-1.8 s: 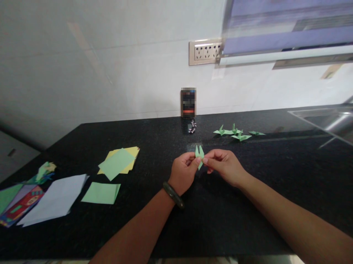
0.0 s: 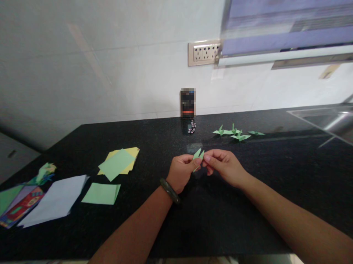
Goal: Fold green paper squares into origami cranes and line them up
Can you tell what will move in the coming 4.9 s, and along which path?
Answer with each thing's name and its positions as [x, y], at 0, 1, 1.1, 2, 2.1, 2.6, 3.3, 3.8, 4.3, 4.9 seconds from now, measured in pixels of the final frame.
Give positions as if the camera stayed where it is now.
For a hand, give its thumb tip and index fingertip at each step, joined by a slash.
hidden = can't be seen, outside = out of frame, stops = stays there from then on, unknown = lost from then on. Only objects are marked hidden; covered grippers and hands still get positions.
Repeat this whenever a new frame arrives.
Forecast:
green origami crane: [198, 158] [199, 166] [199, 167] [199, 169] [199, 169] [198, 166] [197, 162] [197, 160] stops
right hand: [203, 159]/[203, 163] [203, 160]/[203, 161] [204, 161]/[204, 158] [208, 165]/[206, 166] [208, 165]/[206, 165] [207, 161]/[205, 163] [208, 164]/[205, 166] [205, 165]/[205, 170] stops

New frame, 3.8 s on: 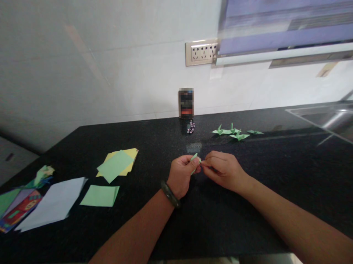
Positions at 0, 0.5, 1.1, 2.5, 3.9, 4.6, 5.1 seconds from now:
green origami crane: [195, 161] [194, 159] [194, 159] [198, 162] [199, 159] [201, 165] [200, 162]
left hand: [201, 158]/[201, 164] [198, 158]/[199, 164] [198, 157]/[200, 162] [201, 157]/[203, 151] [200, 160]/[200, 161] [201, 160]/[201, 171] [199, 159]/[199, 165]
right hand: [204, 165]/[204, 170] [202, 166]/[203, 170] [203, 166]/[202, 169] [204, 157]/[203, 163] [206, 153]/[200, 148] [200, 164]/[203, 169] [203, 159]/[206, 164]

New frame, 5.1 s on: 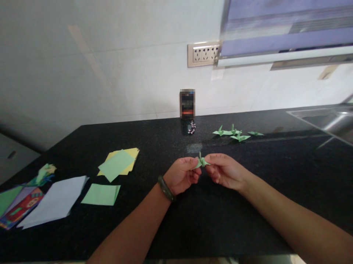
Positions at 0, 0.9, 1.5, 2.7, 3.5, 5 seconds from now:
green origami crane: [201, 162] [201, 155] [202, 155] [201, 152] [186, 140] hidden
left hand: [200, 160]/[199, 165] [198, 157]/[201, 163] [198, 156]/[200, 163] [191, 150]/[191, 159] [184, 147]/[184, 153] unknown
right hand: [204, 159]/[207, 164] [206, 155]/[209, 161] [206, 156]/[208, 161] [211, 148]/[215, 158] [214, 143]/[215, 151] [203, 173]/[209, 176]

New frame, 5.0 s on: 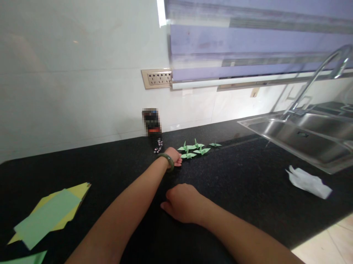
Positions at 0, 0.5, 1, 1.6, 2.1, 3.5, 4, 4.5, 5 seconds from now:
green paper square: [26, 260] [26, 260] [26, 260] [26, 260] [26, 260] [113, 182] [155, 188] [148, 199] [152, 191]
right hand: [163, 203]/[172, 203] [163, 205]/[172, 204] [162, 205]/[171, 204] [164, 204]/[172, 202] [163, 203]/[173, 208] [164, 193]/[174, 199] [164, 193]/[163, 196] [157, 205]/[148, 207] [169, 188]/[160, 186]

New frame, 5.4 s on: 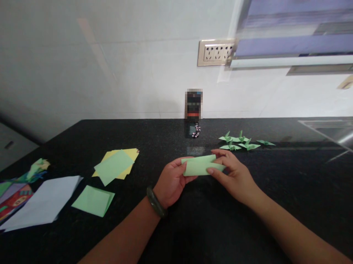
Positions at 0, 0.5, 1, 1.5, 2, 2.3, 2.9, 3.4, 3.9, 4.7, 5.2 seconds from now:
green paper square: [201, 166] [203, 172] [200, 170] [199, 169] [199, 170] [199, 171] [199, 170] [199, 170] [199, 170] [199, 170] [200, 179]
left hand: [191, 163]/[194, 159] [198, 168]/[199, 165] [194, 165]/[194, 164] [193, 163]/[194, 165] [194, 163]/[194, 165] [194, 163]/[194, 166] [194, 163]/[194, 165] [193, 163]/[194, 166] [194, 164]/[194, 166] [194, 163]/[194, 166] [199, 172]/[200, 173]
right hand: [210, 168]/[211, 169] [208, 171]/[215, 172] [210, 165]/[211, 171] [210, 165]/[211, 172] [210, 164]/[214, 174] [210, 165]/[214, 173] [209, 165]/[213, 173] [212, 164]/[211, 170] [211, 164]/[210, 170] [211, 163]/[211, 170] [209, 169]/[209, 176]

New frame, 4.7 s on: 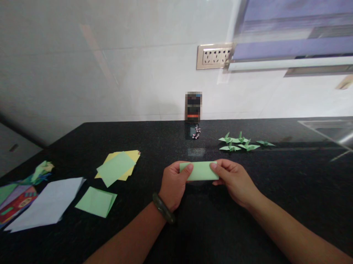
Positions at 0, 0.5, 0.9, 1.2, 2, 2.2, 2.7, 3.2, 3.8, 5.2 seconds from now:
green paper square: [199, 171] [200, 179] [200, 182] [200, 182] [201, 183] [201, 183] [205, 179] [200, 175] [204, 179] [197, 170]
left hand: [194, 164]/[194, 167] [199, 173]/[200, 173] [198, 174]/[200, 178] [198, 173]/[199, 177] [199, 174]/[200, 177] [199, 174]/[200, 178] [202, 172]/[202, 177] [195, 167]/[195, 172] [205, 173]/[203, 178] [195, 165]/[196, 169]
right hand: [211, 163]/[211, 171] [209, 170]/[209, 177] [206, 171]/[209, 180] [206, 169]/[207, 177] [206, 168]/[207, 177] [207, 168]/[208, 177] [201, 178]/[201, 176] [203, 174]/[208, 180] [209, 167]/[210, 174] [204, 173]/[204, 178]

